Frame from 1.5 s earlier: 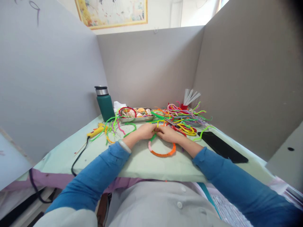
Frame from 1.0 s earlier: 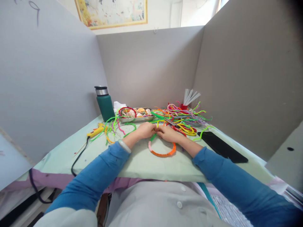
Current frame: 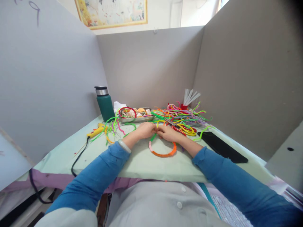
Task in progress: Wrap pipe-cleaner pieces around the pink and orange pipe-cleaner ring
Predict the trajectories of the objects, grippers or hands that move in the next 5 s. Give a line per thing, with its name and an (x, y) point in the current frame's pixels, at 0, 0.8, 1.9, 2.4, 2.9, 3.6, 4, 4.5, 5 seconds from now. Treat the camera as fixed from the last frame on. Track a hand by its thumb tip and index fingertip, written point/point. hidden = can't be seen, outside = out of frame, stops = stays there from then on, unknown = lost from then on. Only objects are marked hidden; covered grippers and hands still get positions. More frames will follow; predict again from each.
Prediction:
pink, orange and green pipe-cleaner ring: (163, 156) (166, 158) (171, 145) (169, 143) (167, 147) (167, 145) (166, 146) (166, 150) (164, 153)
left hand: (155, 131)/(155, 131) (156, 135)/(155, 135) (159, 126)/(157, 126) (158, 125)/(158, 126) (158, 126)/(158, 125) (159, 125)/(158, 126) (160, 125)/(157, 126) (159, 128)/(156, 130) (159, 128)/(156, 129)
right hand: (159, 133)/(158, 134) (158, 135)/(158, 137) (159, 128)/(161, 131) stops

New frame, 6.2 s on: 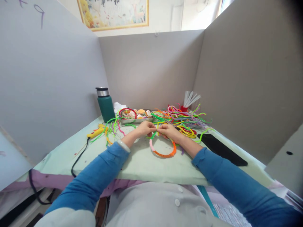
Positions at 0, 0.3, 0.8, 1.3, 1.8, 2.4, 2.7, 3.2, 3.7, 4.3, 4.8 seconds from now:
pink, orange and green pipe-cleaner ring: (163, 156) (163, 156) (167, 151) (164, 155) (165, 154) (165, 154) (163, 155) stops

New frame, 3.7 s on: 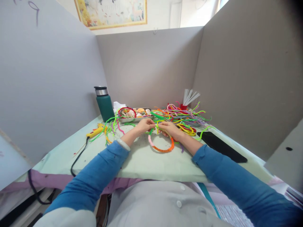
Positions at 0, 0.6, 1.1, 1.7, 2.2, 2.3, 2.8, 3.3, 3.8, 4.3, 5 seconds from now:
left hand: (157, 126)/(155, 126) (157, 128)/(155, 129) (157, 129)/(156, 127) (156, 129)/(155, 129) (158, 131)/(155, 131) (158, 131)/(154, 131) (158, 131)/(155, 132) (153, 134)/(158, 132) (156, 134)/(156, 132) (156, 129)/(156, 130) (155, 127)/(156, 126)

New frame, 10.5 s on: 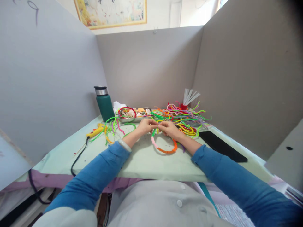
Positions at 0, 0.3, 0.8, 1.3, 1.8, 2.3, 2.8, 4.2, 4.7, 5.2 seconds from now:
left hand: (159, 127)/(158, 125) (159, 126)/(158, 125) (159, 127)/(158, 125) (158, 126)/(157, 125) (158, 127)/(156, 127) (159, 127)/(156, 128) (159, 128)/(156, 130) (159, 128)/(156, 131) stops

